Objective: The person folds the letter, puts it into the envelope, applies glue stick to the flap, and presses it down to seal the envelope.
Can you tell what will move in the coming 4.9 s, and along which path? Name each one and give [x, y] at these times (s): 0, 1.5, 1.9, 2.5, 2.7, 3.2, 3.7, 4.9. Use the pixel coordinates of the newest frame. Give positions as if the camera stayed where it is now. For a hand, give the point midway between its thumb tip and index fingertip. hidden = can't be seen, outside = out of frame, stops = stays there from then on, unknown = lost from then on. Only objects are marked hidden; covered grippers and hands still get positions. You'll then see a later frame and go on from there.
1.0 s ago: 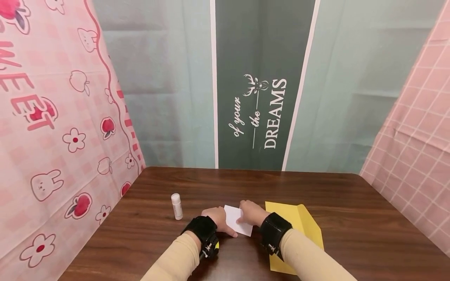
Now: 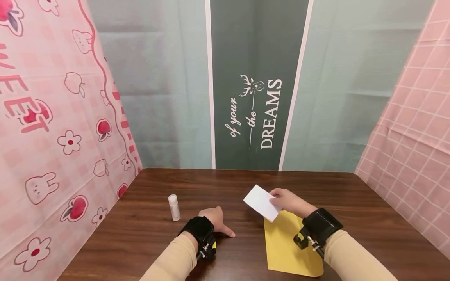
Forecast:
folded white letter: [263, 203] hidden [320, 219] stops
yellow envelope: [290, 240] [290, 240] [290, 240] [290, 239] [285, 238] [254, 234] [248, 231] [246, 228]
left hand: [230, 229] [230, 229] [230, 229] [229, 228] [229, 228] [227, 221] [241, 231] [241, 230]

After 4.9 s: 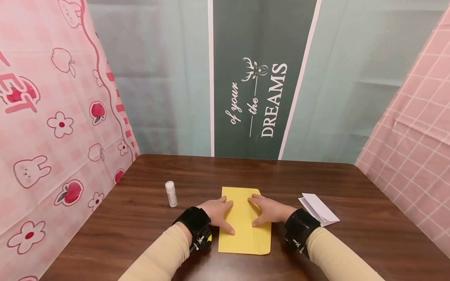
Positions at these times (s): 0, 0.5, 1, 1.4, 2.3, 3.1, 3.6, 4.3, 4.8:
folded white letter: [319, 209] [319, 209] [319, 209] [319, 209] [319, 209] [318, 209] [316, 211] [293, 205] [273, 210]
left hand: [239, 220] [257, 239] [264, 252] stops
right hand: [255, 215] [256, 216] [257, 216] [256, 214] [255, 210] [322, 201] [325, 211] [297, 204] [277, 207]

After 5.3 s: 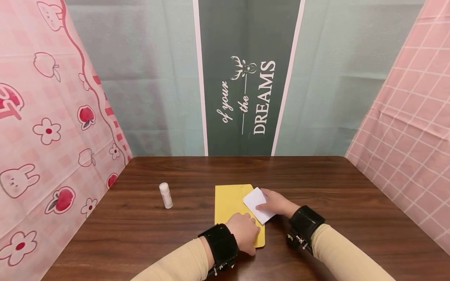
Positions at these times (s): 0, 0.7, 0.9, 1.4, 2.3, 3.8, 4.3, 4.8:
folded white letter: [259, 205] [258, 206] [257, 206] [257, 205] [249, 206] stops
left hand: [258, 247] [241, 221] [224, 214] stops
right hand: [264, 201] [263, 202] [263, 202] [263, 202] [255, 206] stops

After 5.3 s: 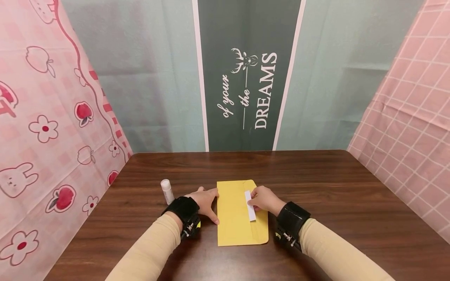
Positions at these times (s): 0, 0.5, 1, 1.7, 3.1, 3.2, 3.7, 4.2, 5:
right hand: [254, 204] [252, 205] [250, 205] [248, 207] [247, 204] stops

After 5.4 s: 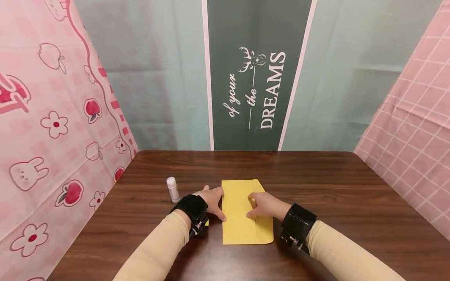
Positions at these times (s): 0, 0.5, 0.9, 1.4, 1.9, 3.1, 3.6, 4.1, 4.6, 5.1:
white glue stick: [173, 190] [173, 190] [173, 190] [174, 192] [176, 194] [238, 195] [240, 198] [239, 200] [247, 199] [246, 200]
translucent glue stick cap: [172, 181] [172, 181] [172, 181] hidden hidden hidden hidden [229, 198] hidden hidden
left hand: [229, 211] [228, 211] [217, 199] [181, 188] [178, 191] [241, 196] [242, 201] [233, 203] [199, 193] [174, 196]
right hand: [252, 210] [252, 211] [253, 212] [254, 212] [255, 217] [240, 202] [243, 205] [244, 206] [249, 205] [247, 208]

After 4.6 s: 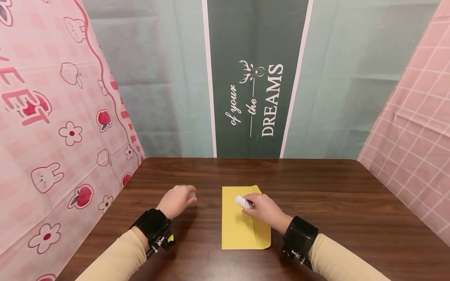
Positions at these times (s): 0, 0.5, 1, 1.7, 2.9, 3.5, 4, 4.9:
white glue stick: [245, 204] [244, 205] [243, 206] [245, 203] [240, 196] [239, 197] stops
left hand: [199, 197] [176, 200] [182, 198] [252, 201] [245, 194] [245, 196] stops

